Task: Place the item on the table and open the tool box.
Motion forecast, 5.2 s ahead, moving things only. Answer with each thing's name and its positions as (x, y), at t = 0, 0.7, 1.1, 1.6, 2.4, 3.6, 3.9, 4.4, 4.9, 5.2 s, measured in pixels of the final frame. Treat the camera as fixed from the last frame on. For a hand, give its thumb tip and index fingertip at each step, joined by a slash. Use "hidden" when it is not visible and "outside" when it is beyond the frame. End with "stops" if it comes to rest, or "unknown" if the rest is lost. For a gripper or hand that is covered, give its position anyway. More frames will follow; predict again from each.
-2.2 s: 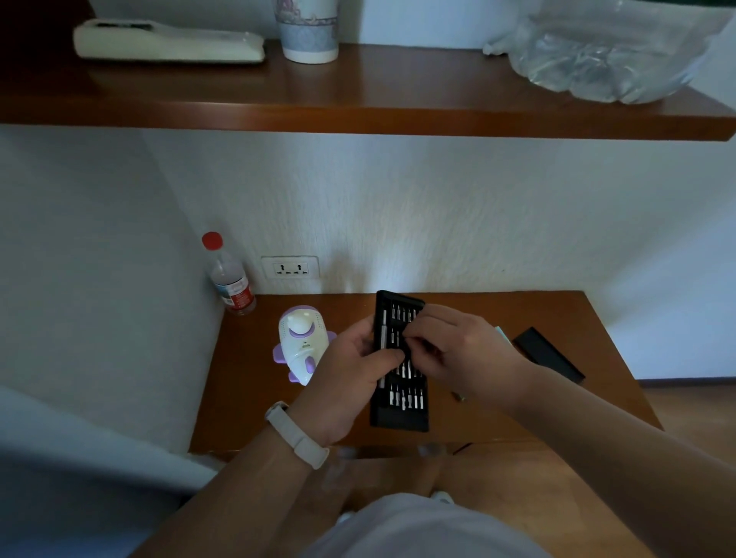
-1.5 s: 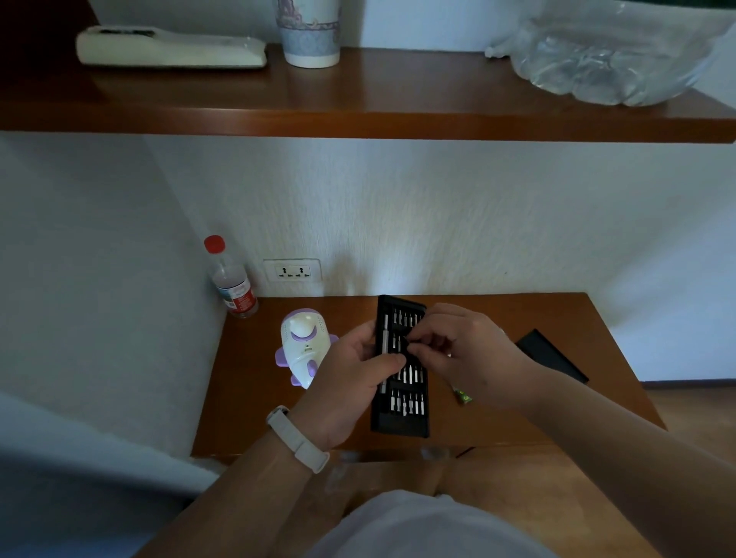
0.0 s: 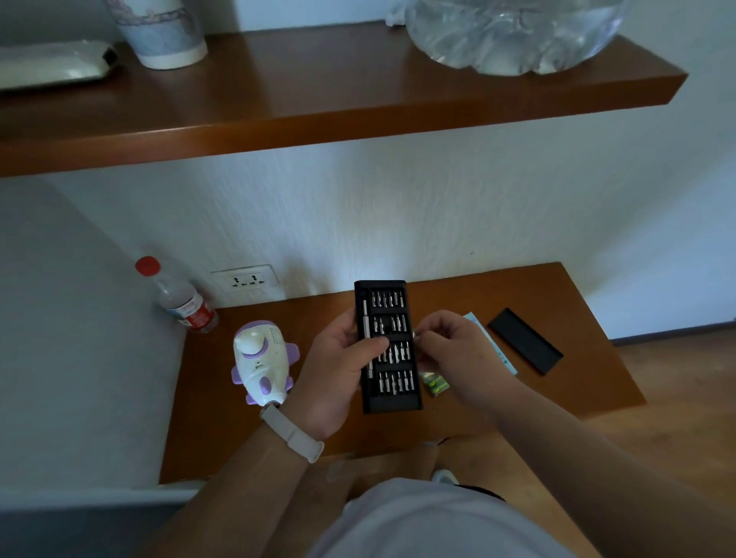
black screwdriver bit tray: (388, 346) (422, 313) (434, 298) (436, 299) (427, 307) (427, 317) (434, 319) (433, 322) (425, 330) (428, 335)
silver screwdriver handle: (368, 336) (404, 305) (414, 293) (414, 295) (406, 301) (406, 317) (414, 321) (411, 319) (402, 326) (403, 331)
left hand: (385, 344)/(388, 311) (419, 308)/(418, 288) (421, 310)/(391, 248) (440, 324)/(418, 250) (427, 333)/(402, 272) (433, 339)/(396, 258) (444, 334)/(406, 263) (420, 336)/(401, 295) (409, 329)/(399, 298) (421, 356)/(391, 293)
right hand: (417, 340)/(415, 340) (427, 306)/(408, 306) (436, 290)/(414, 293) (435, 290)/(416, 298) (426, 299)/(411, 307) (421, 307)/(410, 321) (426, 310)/(414, 322) (431, 311)/(415, 321) (422, 323)/(409, 330) (425, 327)/(409, 334)

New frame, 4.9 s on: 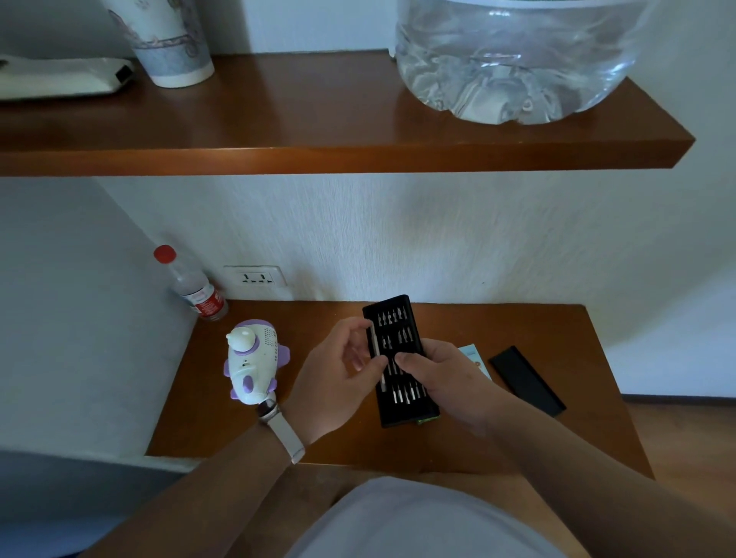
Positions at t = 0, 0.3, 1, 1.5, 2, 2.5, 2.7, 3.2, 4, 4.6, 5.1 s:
black screwdriver bit tray: (399, 361) (400, 366) (409, 368) (380, 375) (343, 388) (352, 383) stops
silver screwdriver handle: (376, 353) (376, 358) (384, 371) (343, 378) (295, 411) (295, 401) (294, 397) (324, 391) (408, 388) hidden hidden
small metal screwdriver bit: hidden hidden hidden hidden hidden hidden hidden hidden hidden (513, 334) (500, 347)
left hand: (383, 357)/(377, 325) (388, 388)/(373, 317) (394, 386)/(378, 344) (338, 355)/(346, 350) (295, 384)/(304, 382) (297, 376)/(306, 373) (296, 372)/(306, 369) (327, 361)/(337, 359) (421, 360)/(426, 359) (485, 343)/(496, 337) (488, 351)/(506, 349)
right hand: (396, 354)/(382, 358) (396, 359)/(380, 363) (405, 360)/(394, 364) (378, 372)/(370, 374) (342, 380)/(344, 398) (356, 382)/(370, 393) (370, 387)/(365, 388) (361, 377)/(359, 355) (441, 363)/(434, 361) (512, 339)/(512, 336) (500, 348)/(505, 352)

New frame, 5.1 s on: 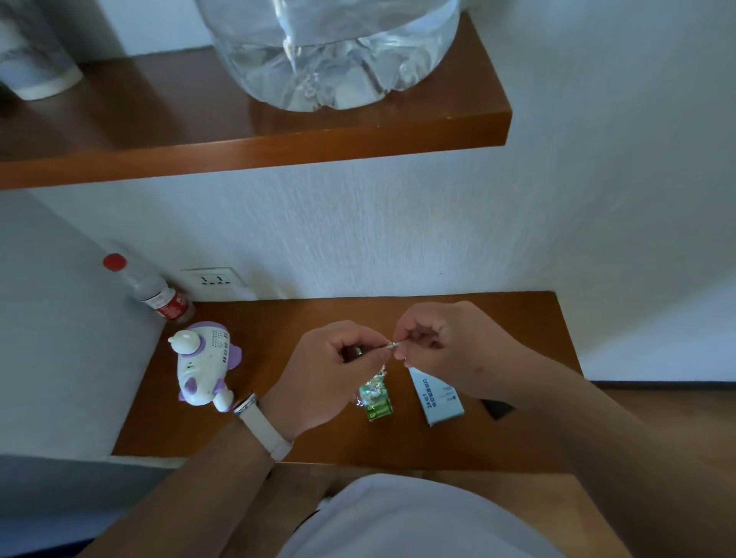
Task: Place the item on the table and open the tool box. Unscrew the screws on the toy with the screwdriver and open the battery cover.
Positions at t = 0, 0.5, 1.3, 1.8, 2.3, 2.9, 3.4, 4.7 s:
silver screwdriver handle: hidden hidden (359, 372) (283, 359) (184, 375) (197, 353) (218, 333) (147, 334)
small metal screwdriver bit: (393, 344) (382, 345) (366, 324) (258, 332) (167, 363) (187, 338) (210, 319) (138, 317)
white and purple toy: (204, 364) (204, 364) (204, 364) (204, 364) (204, 364) (204, 364) (206, 362) (152, 357)
left hand: (386, 348)/(396, 346) (378, 345)/(391, 352) (360, 342)/(371, 339) (277, 344)/(276, 349) (177, 369)/(184, 371) (161, 359)/(171, 356) (186, 348)/(200, 353) (120, 356)/(169, 334)
right hand: (396, 345)/(394, 349) (387, 343)/(385, 353) (389, 360)/(390, 364) (289, 372)/(294, 381) (186, 379)/(185, 392) (201, 356)/(192, 370) (223, 340)/(211, 348) (152, 337)/(140, 355)

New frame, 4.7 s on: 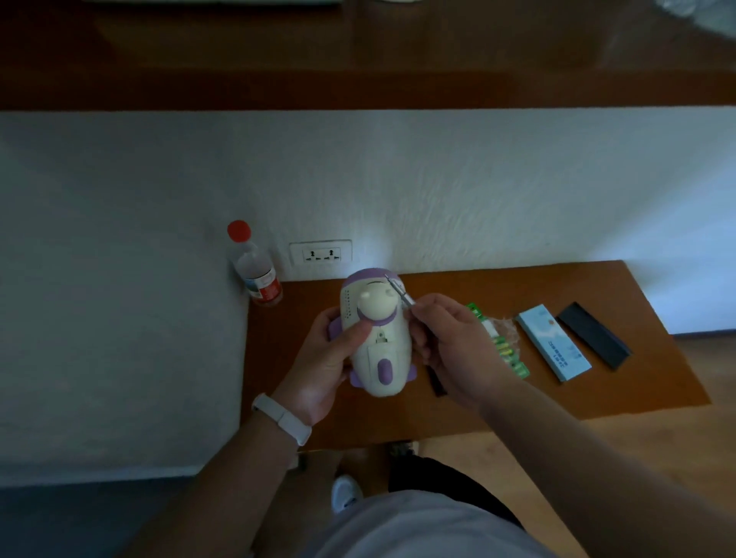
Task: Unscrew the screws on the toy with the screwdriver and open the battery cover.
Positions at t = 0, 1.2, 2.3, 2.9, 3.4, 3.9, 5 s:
silver screwdriver handle: (409, 303) outside outside outside outside outside outside
small metal screwdriver bit: (392, 284) outside outside outside outside outside outside
white and purple toy: (377, 331) (615, 352) outside outside outside outside outside
tiny metal screw: (383, 335) (601, 331) outside outside outside outside outside
left hand: (372, 330)/(361, 308) (651, 349)/(485, 318) outside/(673, 308) outside/(675, 267) outside/(659, 282) outside/(636, 286) outside/(631, 256)
right hand: (410, 306)/(413, 325) outside outside outside outside outside outside

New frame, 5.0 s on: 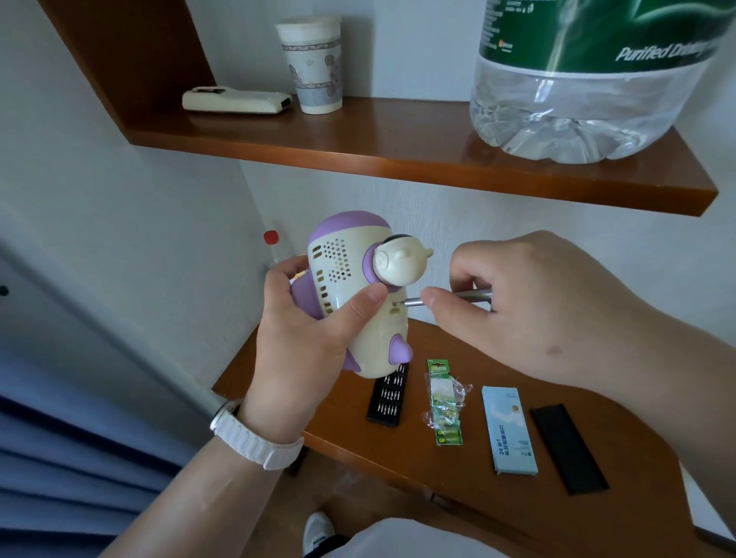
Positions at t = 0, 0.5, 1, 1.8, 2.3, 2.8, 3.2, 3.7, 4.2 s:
silver screwdriver handle: (463, 297) (456, 297) (478, 291) (468, 290) (469, 290) (483, 294) (470, 296) (392, 298) (320, 318)
small metal screwdriver bit: (399, 303) (397, 303) (416, 298) (407, 298) (408, 299) (424, 302) (414, 302) (351, 296) (313, 305)
white and purple toy: (357, 293) (354, 293) (371, 289) (367, 290) (368, 291) (382, 294) (376, 299) (329, 297) (279, 304)
tiny metal screw: (394, 304) (392, 302) (409, 299) (404, 300) (405, 301) (416, 305) (408, 307) (353, 301) (293, 305)
left hand: (379, 290)/(318, 254) (374, 289)/(316, 253) (391, 287)/(335, 250) (385, 286)/(333, 252) (389, 288)/(337, 254) (402, 292)/(348, 257) (392, 294)/(344, 264) (334, 289)/(309, 274) (275, 286)/(275, 289)
right hand: (425, 296)/(475, 315) (423, 305)/(467, 306) (447, 302)/(486, 299) (437, 285)/(482, 315) (438, 284)/(487, 316) (454, 283)/(502, 319) (444, 285)/(469, 312) (377, 296)/(391, 306) (320, 323)/(324, 334)

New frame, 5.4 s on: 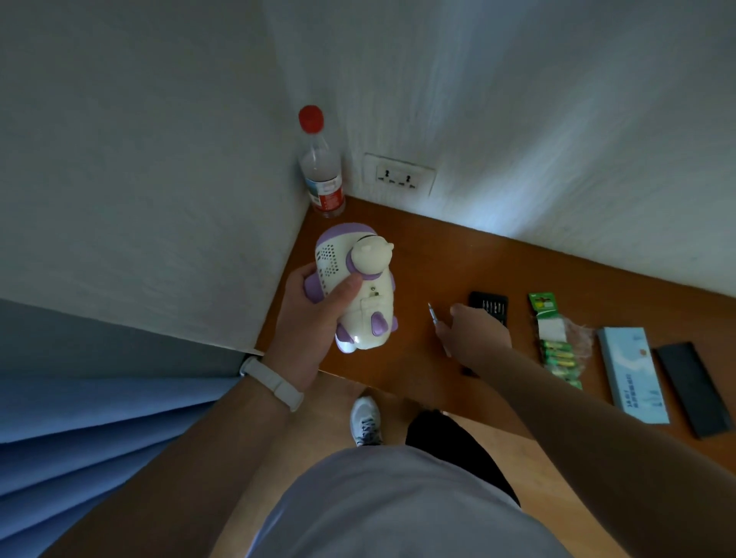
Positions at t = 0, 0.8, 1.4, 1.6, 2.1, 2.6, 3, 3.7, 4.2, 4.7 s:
white and purple toy: (354, 286) (333, 211) (340, 212) (359, 230) (415, 260) (443, 247) (429, 232) (359, 278) (378, 278) (390, 264)
tiny metal screw: (373, 289) (400, 235) (439, 243) (460, 254) (488, 267) (506, 257) (492, 241) hidden hidden hidden
left hand: (362, 279)/(334, 262) (367, 233)/(277, 144) (409, 264)/(264, 117) (435, 276)/(291, 128) (477, 288)/(369, 181) (499, 264)/(399, 182) (473, 246)/(396, 177) (369, 264)/(335, 252) (392, 265)/(350, 253) (403, 265)/(355, 230)
right hand: (436, 317)/(452, 329) (408, 252)/(409, 244) (438, 264)/(431, 266) (456, 274)/(446, 265) (477, 281)/(479, 287) (497, 271)/(497, 281) (481, 253)/(484, 260) (440, 308)/(445, 314) (448, 311)/(452, 320) (489, 302)/(486, 308)

